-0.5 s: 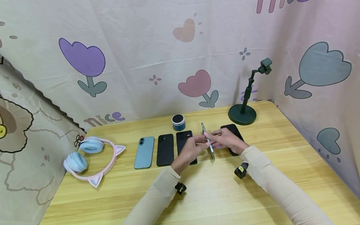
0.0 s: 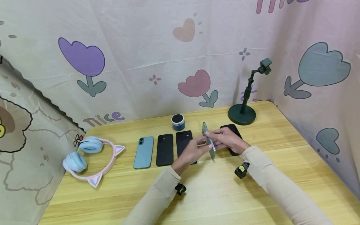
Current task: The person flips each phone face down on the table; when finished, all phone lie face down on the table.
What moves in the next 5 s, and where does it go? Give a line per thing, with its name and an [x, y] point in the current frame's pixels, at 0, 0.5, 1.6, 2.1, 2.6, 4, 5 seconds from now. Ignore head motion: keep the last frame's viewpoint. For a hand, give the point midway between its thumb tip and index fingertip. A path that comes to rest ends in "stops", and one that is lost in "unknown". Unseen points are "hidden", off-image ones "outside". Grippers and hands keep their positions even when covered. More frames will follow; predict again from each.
left hand: [208, 142] [208, 144] [205, 145] [211, 144] [218, 148] [226, 147] [220, 137]
right hand: [204, 136] [209, 136] [211, 142] [220, 137] [232, 135] [234, 137] [224, 135]

